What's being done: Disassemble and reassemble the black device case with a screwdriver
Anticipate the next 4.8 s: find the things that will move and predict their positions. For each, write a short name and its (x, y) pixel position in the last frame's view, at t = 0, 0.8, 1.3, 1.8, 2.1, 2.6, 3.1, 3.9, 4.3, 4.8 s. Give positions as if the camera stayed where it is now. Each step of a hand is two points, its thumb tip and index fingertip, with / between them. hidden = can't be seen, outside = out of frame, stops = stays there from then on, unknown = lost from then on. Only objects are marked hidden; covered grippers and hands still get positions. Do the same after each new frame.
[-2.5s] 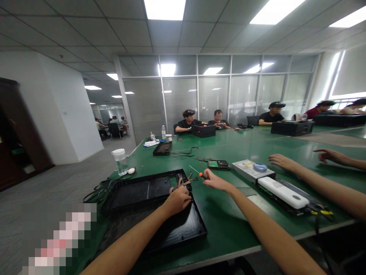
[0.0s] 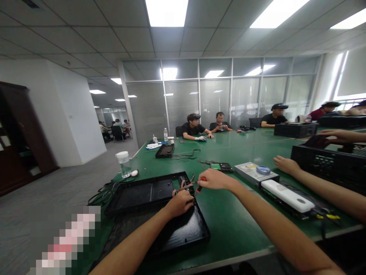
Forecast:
orange-handled screwdriver: (199, 189) (205, 199) (206, 239) (216, 194) (219, 178) (202, 187) (200, 186) (198, 188) (202, 184) (205, 176)
black case half with ribbon cables: (149, 194) (149, 194) (150, 189) (155, 213) (157, 221) (155, 219) (155, 219) (157, 222) stops
black case half with gold strip: (160, 231) (160, 231) (158, 229) (162, 181) (162, 188) stops
left hand: (194, 206)/(194, 205) (186, 197)/(186, 194) (160, 199)/(163, 195) (165, 228)/(166, 225) (163, 247)/(165, 243) (171, 195)/(174, 187) (175, 198)/(177, 198) (189, 196)/(191, 196) (189, 197)/(191, 197) (190, 199)/(192, 200)
right hand: (201, 184)/(202, 185) (201, 204)/(203, 205) (214, 241)/(212, 239) (201, 191)/(196, 184) (220, 179)/(218, 179) (205, 193)/(202, 192) (198, 189)/(201, 195) (196, 191)/(199, 197) (199, 187)/(204, 194) (209, 186)/(207, 180)

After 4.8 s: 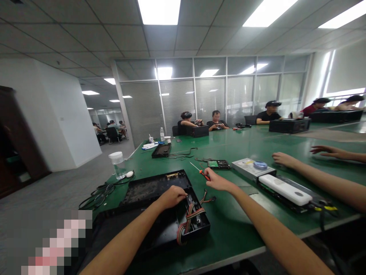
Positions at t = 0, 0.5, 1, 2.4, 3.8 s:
orange-handled screwdriver: (201, 173) (199, 184) (197, 185) (188, 185) (203, 163)
left hand: (186, 198)/(189, 199) (186, 198)/(188, 198) (186, 197)/(189, 197) (186, 197)/(189, 199) (173, 201)/(173, 201)
right hand: (206, 182)/(204, 176) (205, 172)/(205, 174) (202, 177)/(202, 177) (187, 181)/(189, 176) (203, 175)/(205, 173)

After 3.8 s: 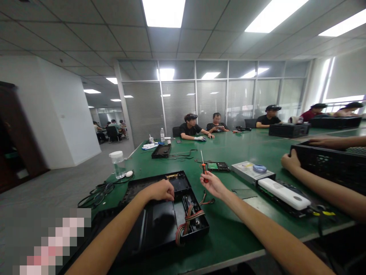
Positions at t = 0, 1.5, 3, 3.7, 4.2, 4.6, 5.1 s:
orange-handled screwdriver: (204, 165) hidden (205, 184) (202, 184) (202, 177) (202, 173) (202, 180)
black case half with ribbon cables: (152, 225) (150, 178) (148, 192) stops
black case half with gold strip: (154, 186) (158, 194) (157, 228) stops
left hand: (173, 201)/(173, 201) (164, 216)/(162, 216) (189, 199)/(191, 201) (191, 200)/(192, 201) (190, 199)/(191, 200) (189, 200)/(191, 202) (189, 201)/(192, 197)
right hand: (204, 176)/(206, 174) (193, 197)/(188, 193) (201, 186)/(204, 191) (200, 188)/(201, 185) (205, 183)/(205, 180) (208, 183)/(206, 176) (210, 172)/(209, 174)

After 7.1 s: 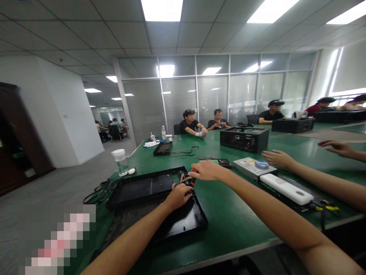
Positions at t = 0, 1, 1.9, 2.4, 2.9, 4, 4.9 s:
orange-handled screwdriver: (193, 183) (206, 161) (202, 221) (207, 180) (202, 184) (198, 185) (203, 181)
black case half with ribbon cables: (149, 189) (149, 189) (148, 182) (151, 215) (154, 220) (158, 220) (158, 220)
black case half with gold strip: (158, 223) (158, 223) (156, 213) (160, 185) stops
left hand: (191, 196)/(193, 192) (193, 198)/(193, 199) (163, 191)/(164, 188) (163, 243)/(167, 239) (170, 201)/(168, 195) (178, 192)/(179, 191) (185, 197)/(189, 199)
right hand: (190, 175)/(196, 172) (208, 171)/(209, 171) (206, 219)/(204, 218) (208, 183)/(201, 176) (199, 187)/(199, 189) (195, 187)/(201, 192) (200, 183)/(204, 188)

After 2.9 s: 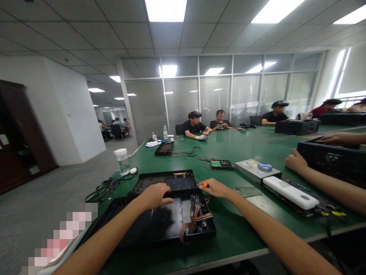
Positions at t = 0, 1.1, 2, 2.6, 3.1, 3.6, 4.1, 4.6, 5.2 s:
orange-handled screwdriver: (204, 185) (199, 186) (205, 182) (205, 180) (205, 180) (205, 181) (205, 181) (205, 171) (204, 183)
left hand: (172, 202)/(169, 195) (179, 192)/(181, 192) (186, 198)/(191, 200) (193, 195)/(194, 196) (193, 194)/(196, 193) (192, 194)/(197, 191) (193, 194)/(197, 195) stops
right hand: (200, 188)/(201, 190) (197, 188)/(202, 193) (202, 184)/(206, 189) (203, 183)/(207, 187) (203, 182)/(207, 187) (203, 183)/(206, 186) (202, 183)/(207, 188) (212, 180)/(208, 174) (209, 173)/(209, 177)

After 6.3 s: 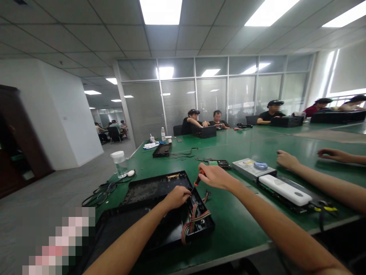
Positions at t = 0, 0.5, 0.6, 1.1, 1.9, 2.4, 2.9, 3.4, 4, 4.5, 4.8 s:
orange-handled screwdriver: (196, 183) (188, 184) (188, 182) (208, 157) (207, 247) (210, 238) (211, 198) (212, 174) (204, 185) (206, 181) (203, 177)
black case half with ribbon cables: (156, 222) (156, 222) (156, 222) (156, 222) (149, 223) (155, 226) (151, 204) (147, 187) stops
black case half with gold strip: (157, 188) (157, 188) (157, 188) (157, 188) (158, 184) (158, 185) (156, 199) (154, 220) stops
left hand: (189, 194)/(192, 197) (187, 196)/(191, 197) (186, 196)/(190, 198) (183, 192)/(185, 192) (167, 192)/(163, 193) (160, 192)/(159, 191) (159, 223)/(158, 221) (167, 229)/(166, 225) (187, 197)/(188, 200) (190, 195)/(191, 197) (190, 196)/(192, 199)
right hand: (199, 174)/(199, 171) (180, 175)/(187, 173) (183, 172)/(188, 172) (217, 160)/(214, 164) (209, 239)/(204, 234) (218, 234)/(211, 231) unknown

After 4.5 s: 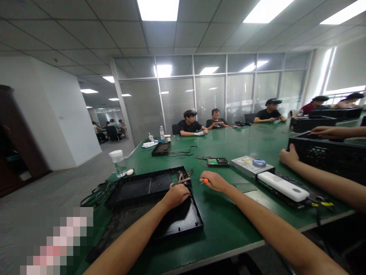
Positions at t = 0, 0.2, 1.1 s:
right hand: (202, 181)/(202, 182) (203, 181)/(204, 176) (205, 170)/(205, 172)

